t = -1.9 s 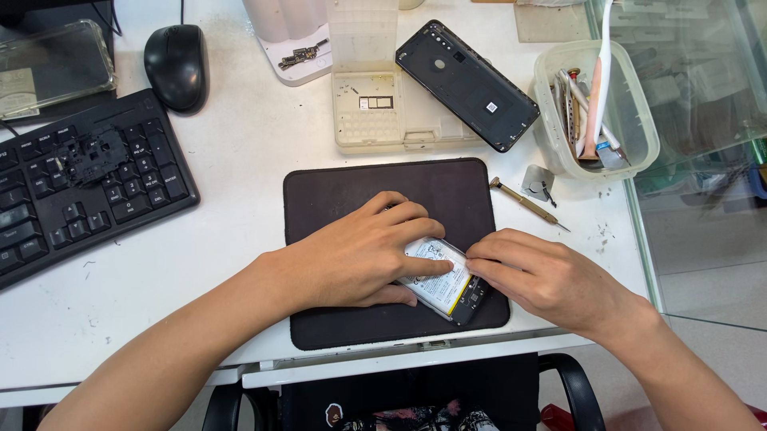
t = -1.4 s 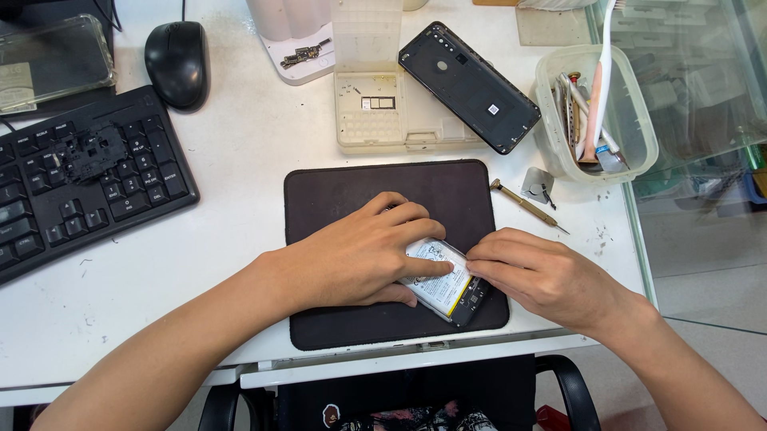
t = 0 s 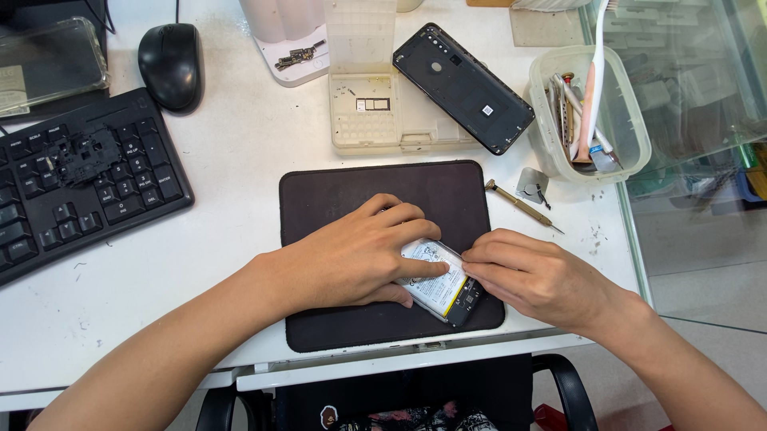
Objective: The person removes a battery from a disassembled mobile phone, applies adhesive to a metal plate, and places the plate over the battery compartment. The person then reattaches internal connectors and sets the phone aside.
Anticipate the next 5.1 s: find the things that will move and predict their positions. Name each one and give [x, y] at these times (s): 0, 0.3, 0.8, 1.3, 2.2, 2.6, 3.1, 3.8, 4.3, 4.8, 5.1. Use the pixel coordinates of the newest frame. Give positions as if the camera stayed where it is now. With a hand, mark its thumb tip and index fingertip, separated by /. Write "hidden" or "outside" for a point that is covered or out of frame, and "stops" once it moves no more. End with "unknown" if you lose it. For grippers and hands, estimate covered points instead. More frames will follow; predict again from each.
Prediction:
right hand: [475, 286]/[464, 268] [479, 288]/[465, 269] [479, 288]/[464, 268] [476, 287]/[465, 267] [488, 284]/[467, 265] [474, 283]/[465, 264] [476, 290]/[467, 265] [467, 275]/[469, 264] [468, 270]/[473, 257] [455, 268]/[463, 262] [454, 264]/[464, 257]

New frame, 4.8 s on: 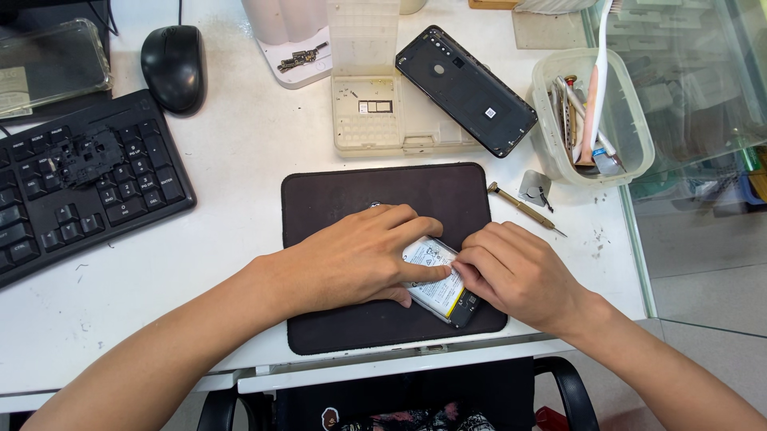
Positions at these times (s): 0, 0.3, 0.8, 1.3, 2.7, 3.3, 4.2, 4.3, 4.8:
opened smartphone with white battery: [421, 266] [421, 266] [419, 267] [419, 266] [430, 279] [420, 284] [424, 296] [425, 296] [549, 412]
white desk drawer: [407, 363] [407, 363] [407, 363] [407, 363] [407, 363] [407, 363] [407, 363] [407, 363] [490, 388]
left hand: [406, 309]/[448, 279] [404, 307]/[448, 278] [399, 309]/[439, 279] [389, 304]/[431, 278] [408, 323]/[443, 260] [418, 302]/[411, 249] [417, 255]/[411, 247] [421, 255]/[412, 247] [565, 422]/[605, 415]
right hand: [457, 269]/[466, 263] [457, 264]/[467, 258] [444, 272]/[448, 246] [441, 256]/[447, 249] [442, 247]/[445, 240] [445, 256]/[444, 248] [514, 290]/[515, 277] [546, 318]/[550, 308] [630, 381]/[633, 400]

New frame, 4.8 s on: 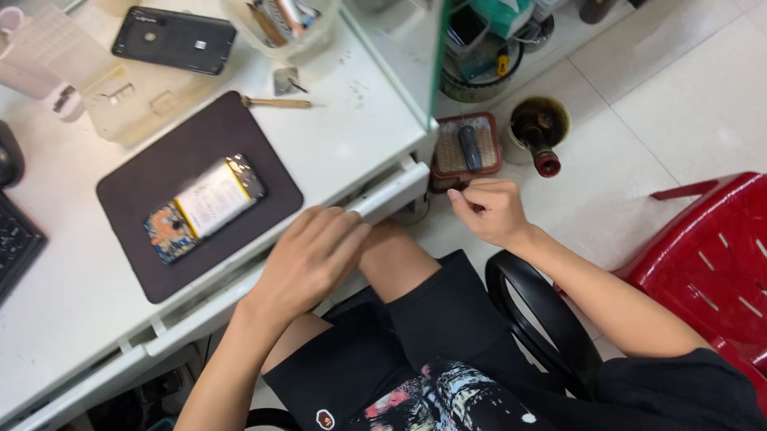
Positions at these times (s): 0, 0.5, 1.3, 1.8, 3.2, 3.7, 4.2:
opened smartphone with white battery: [205, 207] [205, 207] [205, 207] [205, 207] [236, 247] [246, 196] [246, 202]
white desk drawer: [300, 254] [305, 255] [338, 256] [338, 256] hidden hidden hidden
left hand: [346, 241]/[356, 215] [360, 211]/[355, 167] [339, 230]/[332, 192] [350, 259]/[333, 217] [256, 218]/[250, 214] [249, 170]/[246, 168] [244, 175]/[239, 175]
right hand: [444, 191]/[462, 205] [393, 233]/[391, 223] [405, 232]/[400, 228] [389, 209]/[391, 195] [378, 212]/[370, 193] [405, 204]/[402, 194] [464, 225]/[460, 214]

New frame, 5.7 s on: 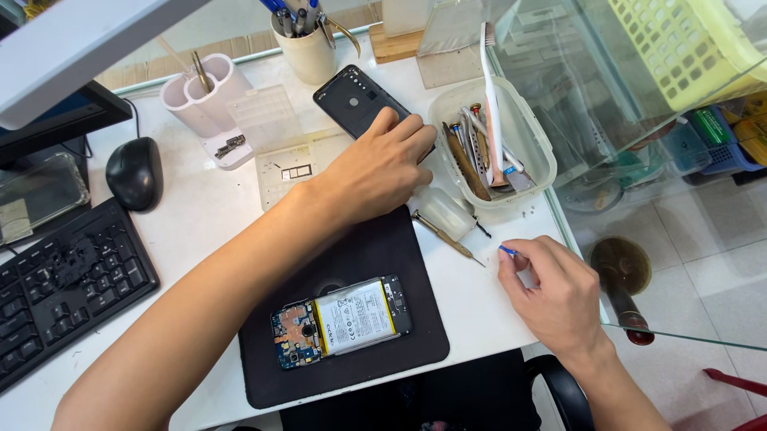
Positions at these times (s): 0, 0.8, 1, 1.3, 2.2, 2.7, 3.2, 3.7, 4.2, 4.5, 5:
opened smartphone with white battery: [340, 321] [340, 321] [340, 321] [340, 321] [340, 321] [340, 321] [364, 311] [358, 318] stops
translucent squeeze bottle: [443, 211] [496, 241] [488, 231] [478, 244] [473, 242] [466, 243] [482, 244] [430, 220] [360, 211] stops
blue nozzle tip: [508, 250] [514, 255] [521, 249] [546, 255] [483, 239] [478, 236] [498, 235] [442, 205] [353, 201] stops
brass precision screwdriver: [447, 237] [447, 237] [447, 237] [447, 237] [447, 237] [447, 237] [447, 237] [447, 237] [447, 237] [447, 237] [492, 243]
left hand: [412, 193]/[414, 185] [490, 273]/[506, 222] [493, 259]/[495, 215] [485, 270]/[484, 228] [475, 270]/[475, 227] [471, 273]/[468, 225] [359, 298]/[353, 278] [348, 281]/[345, 279] stops
right hand: [505, 256]/[511, 247] [508, 260]/[518, 252] [517, 259]/[522, 247] [542, 260]/[544, 247] [487, 250]/[492, 241] [480, 247]/[479, 230] [466, 260]/[472, 219] [419, 238]/[420, 193] [348, 230]/[345, 187] [393, 247]/[392, 207] [495, 250]/[494, 236]

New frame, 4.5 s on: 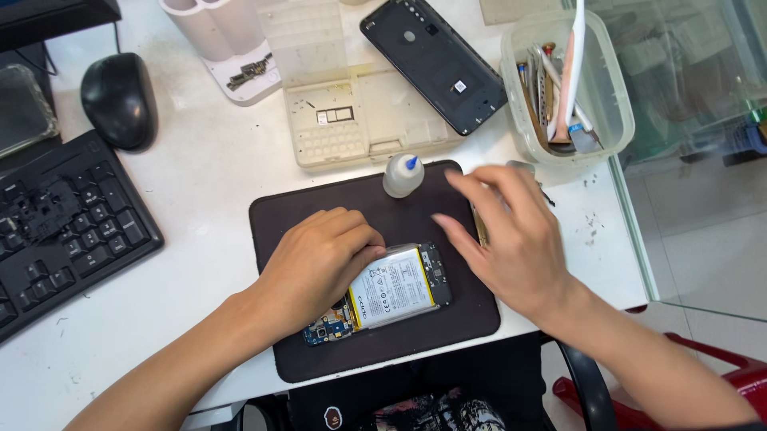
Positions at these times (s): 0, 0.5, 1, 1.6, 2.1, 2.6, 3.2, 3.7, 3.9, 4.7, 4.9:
opened smartphone with white battery: [376, 293] [373, 296] [371, 297] [379, 296] [383, 298] [374, 286] [374, 298] [382, 301] [382, 304] [381, 309] [380, 311]
brass precision screwdriver: [479, 225] [552, 226] [576, 200] stops
thin square metal plate: [521, 169] [521, 169] [521, 169] [521, 169] [521, 169] [521, 169] [525, 301] [566, 324] [479, 297] [405, 255] [400, 254]
small black flex cable: [545, 195] [545, 195] [549, 201] [555, 208] [415, 151] [250, 83] [250, 83] [250, 83] [250, 83] hidden hidden
right hand: [441, 223]/[451, 176] [550, 233]/[553, 218] [547, 208]/[546, 182] [556, 220]/[567, 214] [248, 143]/[237, 132] [365, 312]/[368, 298] [516, 361]/[515, 311] [567, 339]/[561, 328] [496, 306]/[492, 283] [413, 250]/[403, 234] [410, 253]/[402, 237]

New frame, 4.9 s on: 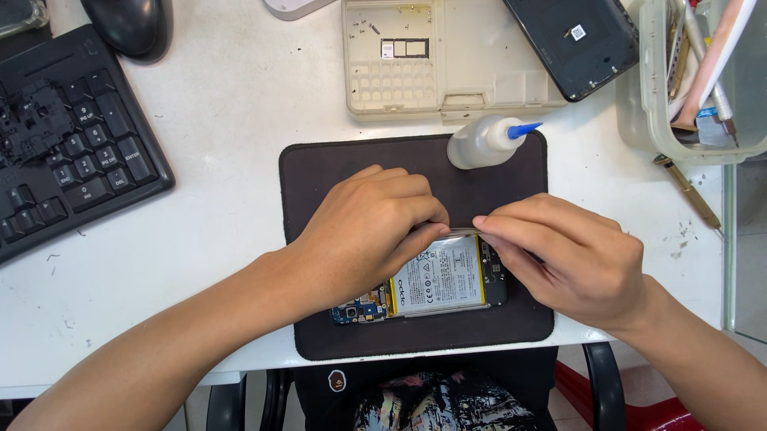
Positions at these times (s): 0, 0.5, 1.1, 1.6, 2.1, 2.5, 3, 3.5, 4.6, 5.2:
thin square metal plate: [467, 231] [465, 233] [452, 237] [456, 238] [453, 237] [449, 238] hidden hidden [449, 240] [454, 233]
left hand: [445, 236]/[435, 230] [444, 239]/[432, 235] [440, 237]/[435, 233] [441, 236]/[433, 234] [440, 238]/[433, 235] [441, 238]/[435, 234] [442, 242]/[437, 234] [442, 239]/[438, 232] [424, 246]/[419, 238] [426, 235]/[421, 228]
right hand: [487, 237]/[484, 219] [488, 243]/[484, 225] [487, 262]/[463, 237] [487, 253]/[483, 238] [489, 256]/[477, 241] [482, 254]/[467, 240] [470, 250]/[460, 238] [464, 251]/[459, 241] [463, 262]/[462, 236] [520, 227]/[533, 197]

